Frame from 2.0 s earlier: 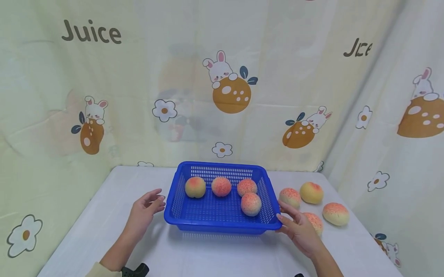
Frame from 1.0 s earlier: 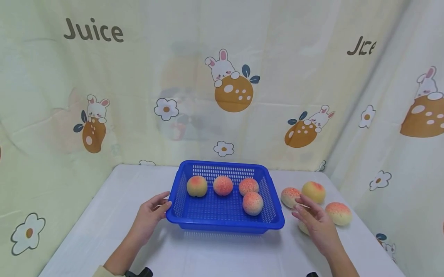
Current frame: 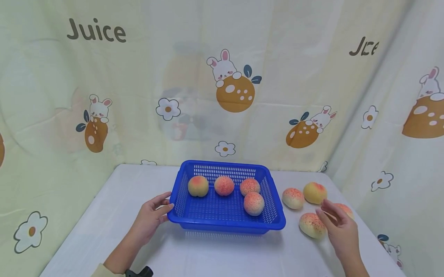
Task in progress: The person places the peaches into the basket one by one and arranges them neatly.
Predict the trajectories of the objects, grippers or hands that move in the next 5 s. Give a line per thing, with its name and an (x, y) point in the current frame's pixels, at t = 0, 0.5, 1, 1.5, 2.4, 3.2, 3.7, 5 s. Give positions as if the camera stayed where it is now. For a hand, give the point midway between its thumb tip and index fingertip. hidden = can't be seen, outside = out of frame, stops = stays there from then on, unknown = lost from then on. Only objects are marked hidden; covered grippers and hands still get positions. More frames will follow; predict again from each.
pink speckled peach: (312, 225) (312, 225) (312, 225) (313, 225) (312, 224) (310, 223) (308, 220) (304, 205)
right hand: (323, 201) (324, 206) (321, 211) (317, 213) (315, 215) (314, 213) (311, 212) (307, 200)

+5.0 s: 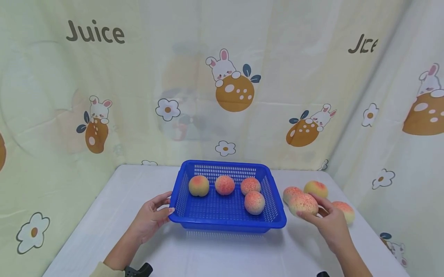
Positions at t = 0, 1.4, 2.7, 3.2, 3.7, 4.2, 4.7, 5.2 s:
pink speckled peach: (303, 205) (268, 196) (244, 193) (237, 193) (233, 193) (230, 193) (227, 194) (226, 196)
right hand: (307, 198) (274, 190) (249, 188) (243, 188) (238, 188) (235, 187) (232, 187) (231, 191)

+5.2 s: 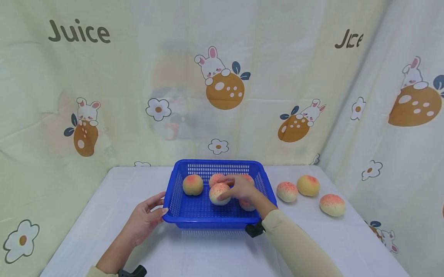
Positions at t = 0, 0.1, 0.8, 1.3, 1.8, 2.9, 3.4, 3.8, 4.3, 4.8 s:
right hand: (225, 188) (225, 189) (224, 193) (225, 193) (225, 193) (225, 192) (226, 191) (229, 188) (240, 184) (260, 182)

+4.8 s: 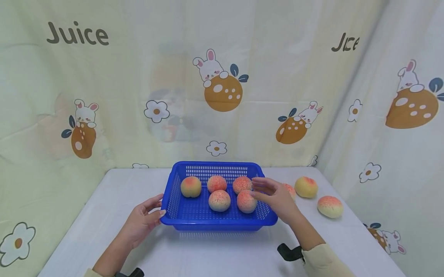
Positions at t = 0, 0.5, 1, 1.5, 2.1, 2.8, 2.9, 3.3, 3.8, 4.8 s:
right hand: (258, 184) (281, 183) (303, 190) (322, 193) (334, 194) (339, 195) (339, 195) (337, 196) (337, 196) (332, 198)

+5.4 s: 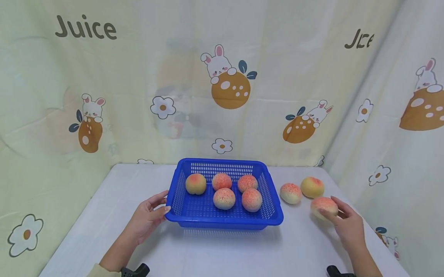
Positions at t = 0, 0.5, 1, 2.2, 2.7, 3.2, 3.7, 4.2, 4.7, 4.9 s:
pink speckled peach: (324, 209) (318, 206) (308, 202) (275, 193) (258, 193) (241, 194) (226, 195) (216, 195) (208, 195) (206, 195)
right hand: (329, 199) (323, 198) (314, 193) (281, 184) (264, 186) (248, 187) (233, 188) (223, 186) (214, 188) (212, 188)

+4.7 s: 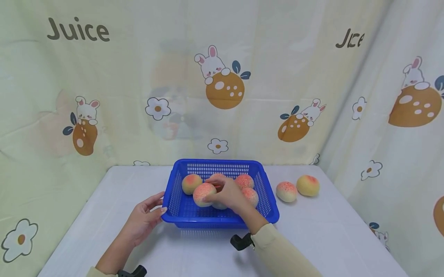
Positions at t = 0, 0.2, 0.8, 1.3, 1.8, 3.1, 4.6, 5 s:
pink speckled peach: (205, 195) (202, 195) (196, 194) (192, 195) (191, 197) stops
right hand: (211, 188) (208, 188) (203, 187) (198, 188) (196, 190) (196, 190) (196, 192) (200, 189)

